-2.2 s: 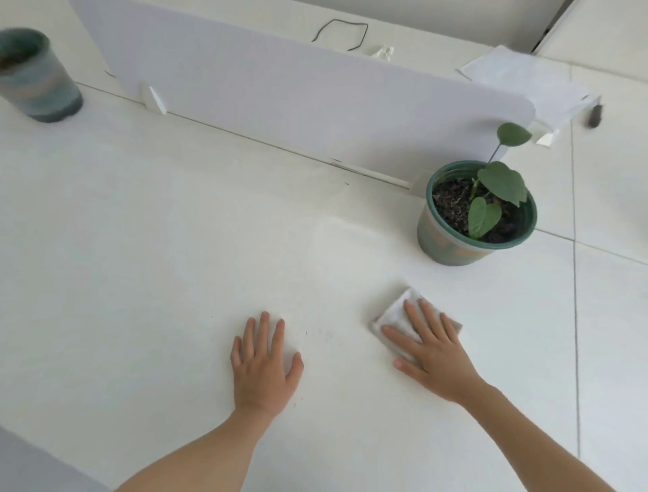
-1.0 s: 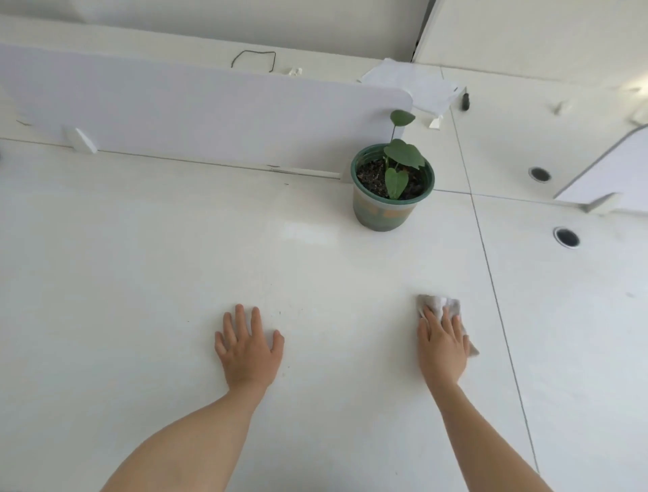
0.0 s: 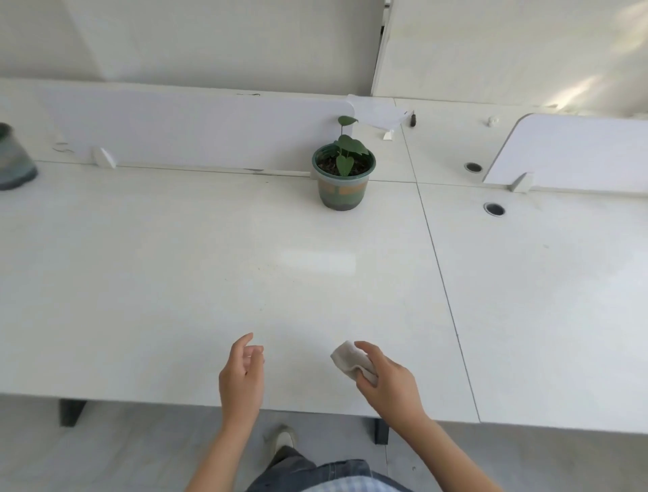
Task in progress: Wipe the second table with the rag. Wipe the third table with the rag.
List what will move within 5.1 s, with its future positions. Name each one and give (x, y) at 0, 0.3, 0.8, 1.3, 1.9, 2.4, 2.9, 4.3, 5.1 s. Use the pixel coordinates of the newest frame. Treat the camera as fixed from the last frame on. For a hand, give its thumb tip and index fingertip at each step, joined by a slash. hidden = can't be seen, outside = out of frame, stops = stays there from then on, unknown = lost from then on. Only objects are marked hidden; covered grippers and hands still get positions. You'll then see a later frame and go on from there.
grey-white rag: (351, 360) (377, 408) outside outside outside outside outside outside (52, 185)
left hand: (260, 347)/(258, 334) (309, 426)/(309, 408) outside outside outside outside outside outside outside
right hand: (359, 368)/(351, 341) (383, 418)/(371, 382) outside/(257, 479) outside outside outside outside outside (36, 192)/(61, 183)

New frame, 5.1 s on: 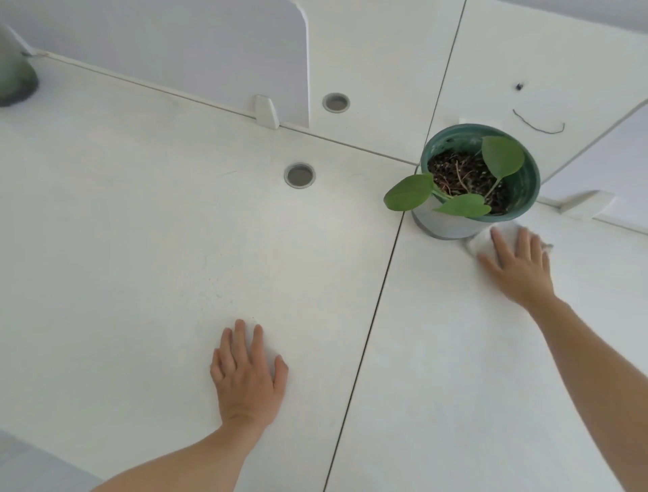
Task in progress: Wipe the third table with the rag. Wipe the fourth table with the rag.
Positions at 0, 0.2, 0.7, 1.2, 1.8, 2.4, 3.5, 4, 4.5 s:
grey-white rag: (501, 241) (504, 237) (363, 204) (510, 340) outside outside outside outside outside
left hand: (273, 358)/(253, 332) (272, 359)/(252, 333) (274, 358)/(253, 330) (278, 361)/(261, 341) (245, 380)/(251, 350) outside outside outside outside
right hand: (483, 253)/(497, 233) (482, 246)/(493, 227) (350, 221)/(361, 194) (496, 353)/(507, 338) outside outside outside outside outside

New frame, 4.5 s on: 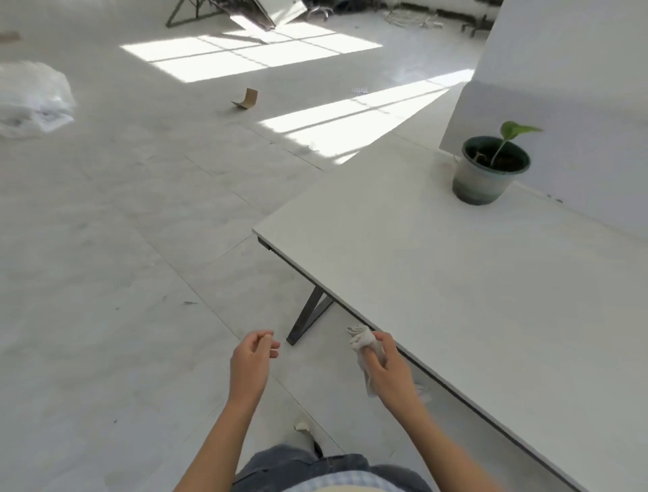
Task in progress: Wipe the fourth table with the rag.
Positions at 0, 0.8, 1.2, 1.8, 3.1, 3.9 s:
grey-white rag: (366, 346) (543, 211) (519, 214) (429, 171) (427, 201) (413, 231)
left hand: (267, 334)/(276, 333) (360, 215)/(359, 207) (358, 199)/(340, 195) (351, 210)/(340, 207) (352, 210)/(340, 212) (351, 211)/(342, 199)
right hand: (361, 344)/(361, 346) (541, 209)/(549, 210) (501, 216)/(513, 212) (413, 174)/(425, 169) (409, 201)/(424, 198) (406, 227)/(413, 227)

